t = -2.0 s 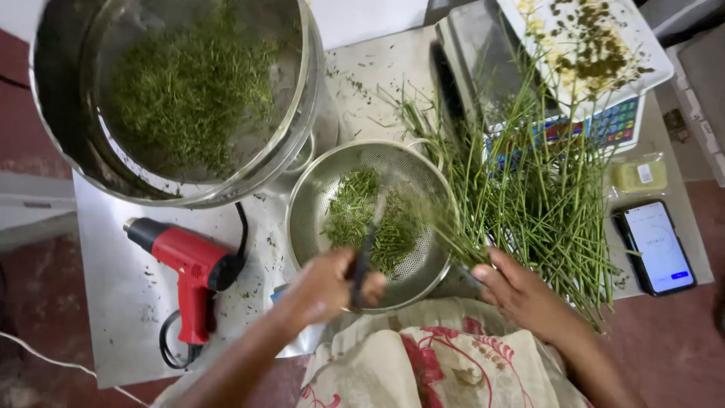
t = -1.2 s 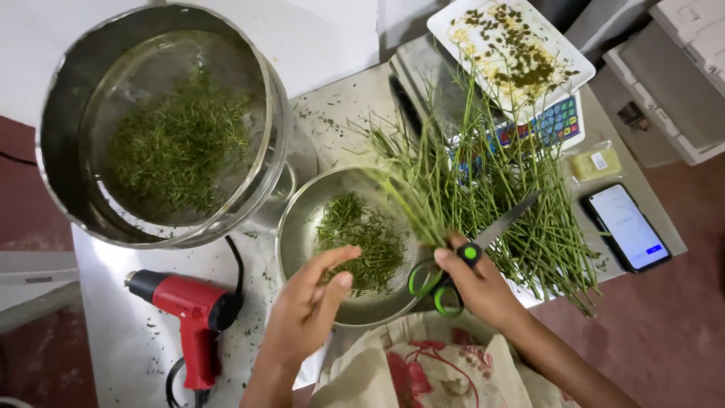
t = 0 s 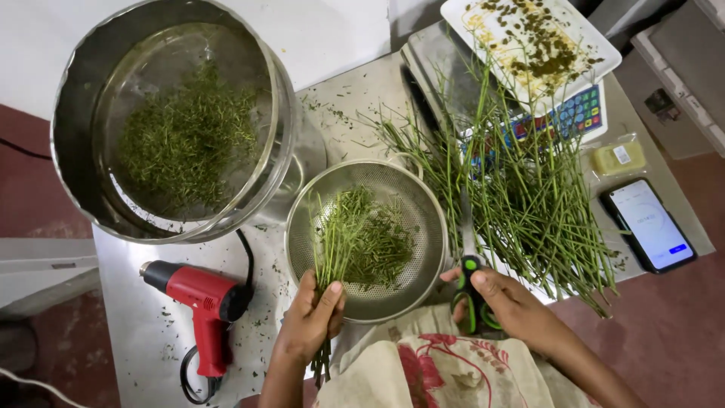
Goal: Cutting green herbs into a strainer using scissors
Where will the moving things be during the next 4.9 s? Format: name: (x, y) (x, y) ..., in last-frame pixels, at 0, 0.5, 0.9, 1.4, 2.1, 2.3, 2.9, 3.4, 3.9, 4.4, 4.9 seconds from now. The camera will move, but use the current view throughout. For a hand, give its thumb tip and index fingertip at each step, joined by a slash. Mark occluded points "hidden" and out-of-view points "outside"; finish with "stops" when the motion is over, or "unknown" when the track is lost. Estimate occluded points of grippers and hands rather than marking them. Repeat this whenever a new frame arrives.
scissors with black and green handles: (470, 264) (450, 262) (448, 265) (436, 283) (438, 275) (437, 276) (413, 268) (405, 275) (409, 272) (405, 275) (418, 265)
bunch of green herb stems: (333, 272) (323, 276) (315, 279) (315, 281) (333, 273) (333, 278) (345, 297) (337, 312) (336, 304) (335, 312) (328, 295)
left hand: (339, 283)/(333, 298) (332, 286)/(336, 282) (327, 292)/(329, 288) (324, 285)/(319, 285) (339, 258)/(351, 280) (348, 266)/(349, 297) (371, 287)/(357, 307) (371, 292)/(358, 311) (372, 274)/(359, 294) (375, 280)/(362, 297) (363, 257)/(352, 280)
right hand: (477, 275)/(443, 279) (473, 297)/(434, 278) (450, 327)/(429, 279) (449, 317)/(432, 286) (459, 318)/(437, 269) (456, 330)/(435, 272) (427, 306)/(419, 281) (418, 306)/(415, 295) (416, 305)/(415, 288) (416, 302)/(413, 287) (428, 295)/(423, 277)

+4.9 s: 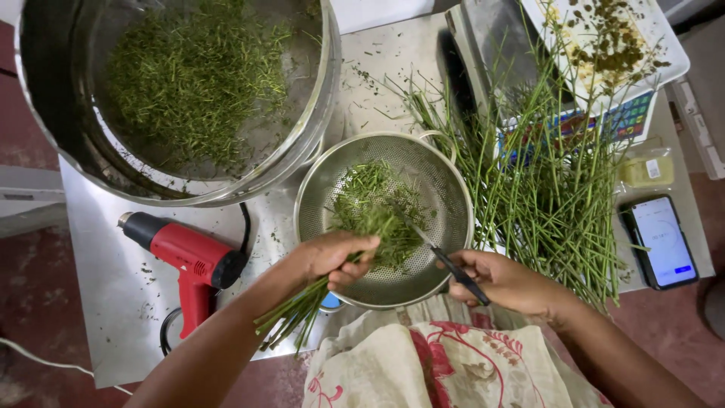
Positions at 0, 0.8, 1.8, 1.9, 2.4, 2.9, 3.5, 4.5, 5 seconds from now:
scissors with black and green handles: (439, 254) (432, 259) (428, 260) (426, 260) (425, 258) (418, 266) (446, 240) (416, 217) (439, 207)
bunch of green herb stems: (335, 272) (355, 272) (350, 290) (349, 290) (347, 289) (345, 294) (362, 276) (400, 315) (397, 306)
left hand: (378, 236)/(363, 259) (390, 227)/(382, 258) (404, 248)/(394, 266) (404, 249)/(392, 267) (405, 249)/(392, 266) (400, 262)/(388, 278) (359, 200)/(382, 231) (440, 279)/(432, 285) (427, 298)/(417, 294)
right hand: (450, 288)/(440, 266) (445, 301)/(430, 267) (437, 293)/(429, 267) (433, 296)/(426, 269) (430, 293)/(424, 271) (421, 301)/(415, 277) (454, 286)/(447, 258) (418, 278)/(421, 185) (425, 260)/(433, 213)

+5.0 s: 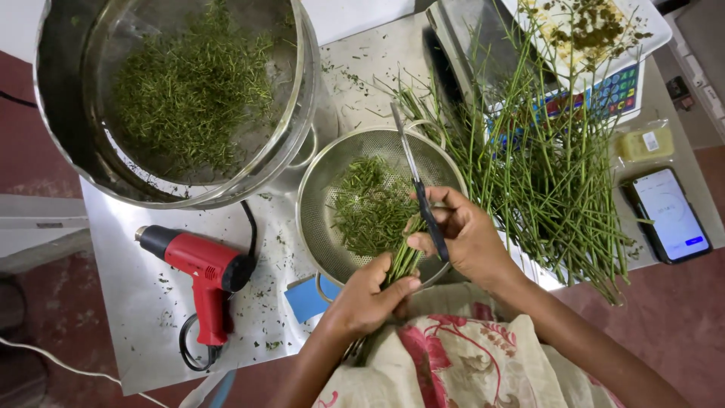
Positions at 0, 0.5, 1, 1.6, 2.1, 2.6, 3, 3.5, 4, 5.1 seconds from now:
scissors with black and green handles: (420, 190) (462, 244) (443, 259) (428, 256) (414, 245) (419, 250) (415, 254) (421, 261) (422, 260) (414, 251)
bunch of green herb stems: (387, 289) (349, 270) (360, 260) (360, 281) (354, 281) (358, 287) (356, 291) (360, 298) (358, 298) (358, 275)
left hand: (416, 280)/(409, 278) (365, 245)/(365, 258) (379, 245)/(380, 255) (390, 254)/(386, 268) (381, 246)/(383, 267) (395, 262)/(392, 275) (393, 264)/(390, 277) (397, 271)/(392, 286) (395, 270)/(389, 284) (394, 246)/(379, 259)
right hand: (410, 242)/(416, 198) (473, 310)/(468, 207) (460, 319)/(451, 229) (442, 301)/(433, 242) (429, 295)/(424, 233) (432, 294)/(428, 232) (428, 297)/(423, 246) (432, 304)/(433, 254) (439, 301)/(444, 267) (430, 298)/(433, 247)

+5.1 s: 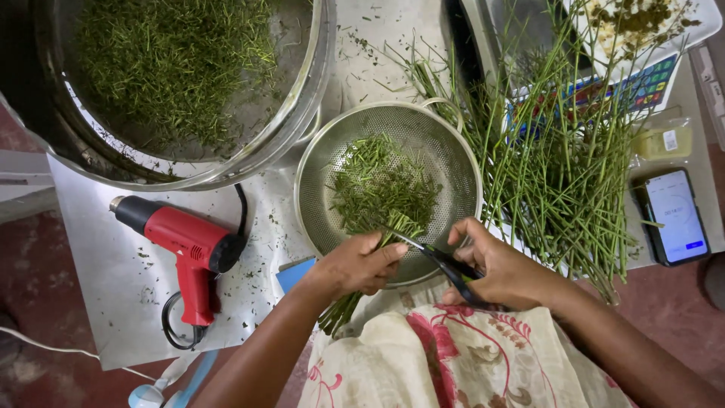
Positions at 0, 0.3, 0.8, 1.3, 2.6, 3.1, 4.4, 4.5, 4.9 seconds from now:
scissors with black and green handles: (428, 250) (428, 252) (428, 253) (423, 253) (437, 232) (443, 260) (426, 214) stops
bunch of green herb stems: (365, 272) (362, 272) (367, 279) (366, 284) (377, 287) (386, 301) (402, 298) (403, 298) (408, 294)
left hand: (406, 243)/(388, 255) (404, 243)/(398, 251) (412, 253)/(403, 269) (411, 258)/(404, 273) (413, 249)/(414, 260) (431, 270)/(413, 283) (449, 291)/(433, 260) (436, 297)/(434, 267) (436, 308)/(401, 293)
right hand: (443, 304)/(448, 246) (443, 305)/(449, 251) (440, 305)/(442, 251) (434, 305)/(439, 249) (453, 291)/(443, 226) (468, 326)/(448, 242) (420, 273)/(422, 187) (422, 275)/(424, 193) (425, 269)/(424, 208)

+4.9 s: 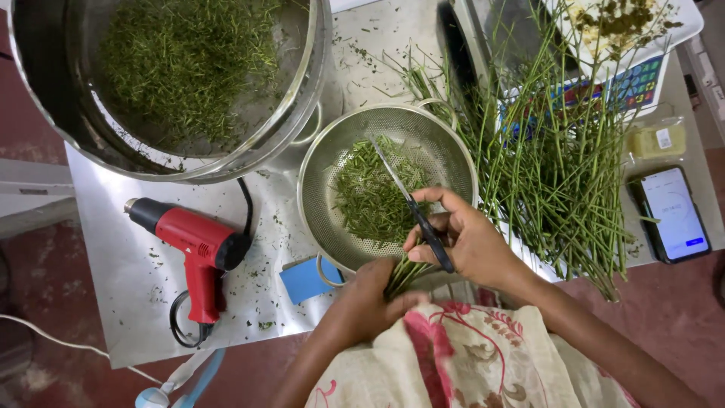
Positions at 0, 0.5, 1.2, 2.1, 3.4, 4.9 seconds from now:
scissors with black and green handles: (413, 207) (437, 212) (436, 251) (426, 250) (420, 252) (412, 243)
bunch of green herb stems: (397, 283) (371, 267) (373, 271) (368, 253) (375, 268) (351, 265)
left hand: (424, 297)/(392, 285) (387, 270)/(386, 268) (393, 274)/(386, 284) (383, 255)/(381, 262) (395, 259)/(395, 268) (355, 244)/(368, 265)
right hand: (410, 256)/(411, 200) (434, 268)/(457, 161) (451, 313)/(443, 221) (439, 303)/(427, 219) (425, 288)/(418, 264) (422, 285)/(423, 269)

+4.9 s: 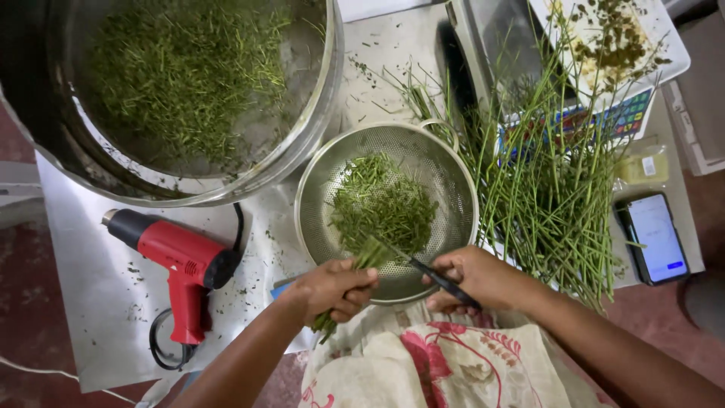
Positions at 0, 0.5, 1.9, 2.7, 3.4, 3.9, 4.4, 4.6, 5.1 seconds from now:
scissors with black and green handles: (417, 264) (431, 270) (427, 272) (419, 271) (409, 269) stops
bunch of green herb stems: (351, 283) (364, 267) (368, 272) (372, 279) (369, 280) stops
left hand: (355, 262)/(368, 283) (389, 259)/(383, 271) (388, 276)/(373, 288) (399, 275)/(383, 284) (399, 270)/(392, 282) (401, 268)/(396, 283) (401, 267)/(391, 282) (397, 270)/(387, 284) (405, 269)/(394, 284)
right hand: (428, 309)/(426, 291) (441, 343)/(430, 278) (443, 322)/(424, 270) (420, 322)/(414, 291) (410, 318)/(408, 281) (418, 318)/(412, 279) (412, 315)/(412, 279) (402, 319)/(403, 278) (410, 318)/(405, 272)

